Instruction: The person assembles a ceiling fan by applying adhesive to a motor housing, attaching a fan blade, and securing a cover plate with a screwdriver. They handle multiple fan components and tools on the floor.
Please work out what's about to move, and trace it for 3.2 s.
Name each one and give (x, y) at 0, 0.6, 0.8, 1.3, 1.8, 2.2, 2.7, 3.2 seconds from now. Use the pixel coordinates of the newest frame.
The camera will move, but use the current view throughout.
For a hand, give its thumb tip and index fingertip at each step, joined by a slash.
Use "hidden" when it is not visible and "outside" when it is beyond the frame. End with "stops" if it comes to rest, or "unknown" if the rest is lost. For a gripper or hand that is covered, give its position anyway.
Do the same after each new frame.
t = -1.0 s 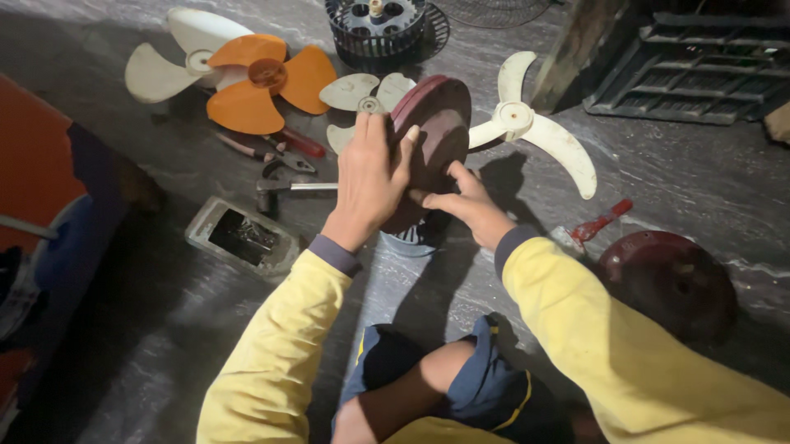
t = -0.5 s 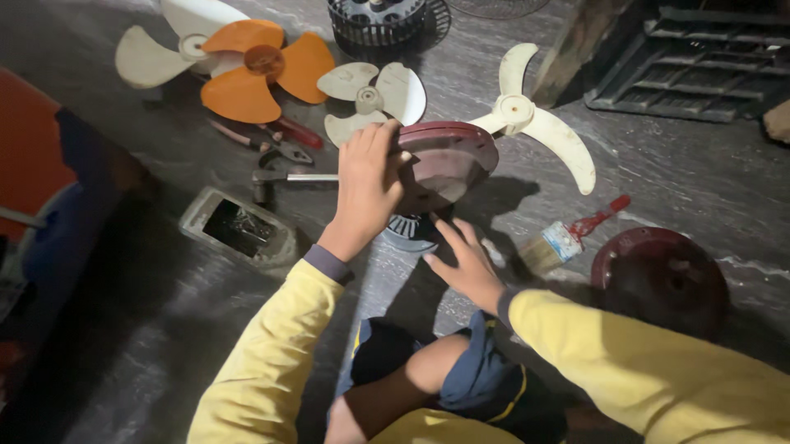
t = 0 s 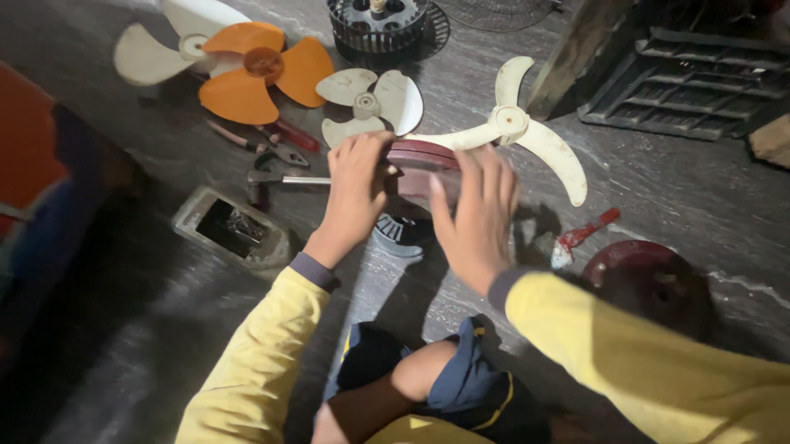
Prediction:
maroon fan motor housing: (420, 176) (405, 168) (401, 169) (400, 170) (400, 165) (407, 176) (409, 183) (410, 176)
red-handled screwdriver: hidden hidden (354, 220) (339, 217) (254, 1) (402, 66) (419, 70) (421, 60)
left hand: (384, 176)/(392, 137) (350, 169)/(329, 136) (353, 223)/(319, 197) (344, 215)/(348, 218) outside/(279, 10) outside/(393, 9) outside/(421, 35) outside/(442, 40)
right hand: (437, 190)/(456, 158) (407, 153)/(414, 126) (408, 149)/(416, 126) (405, 149)/(412, 130) (405, 138)/(420, 120) (402, 150)/(421, 125) (405, 161)/(419, 138) (402, 153)/(420, 130)

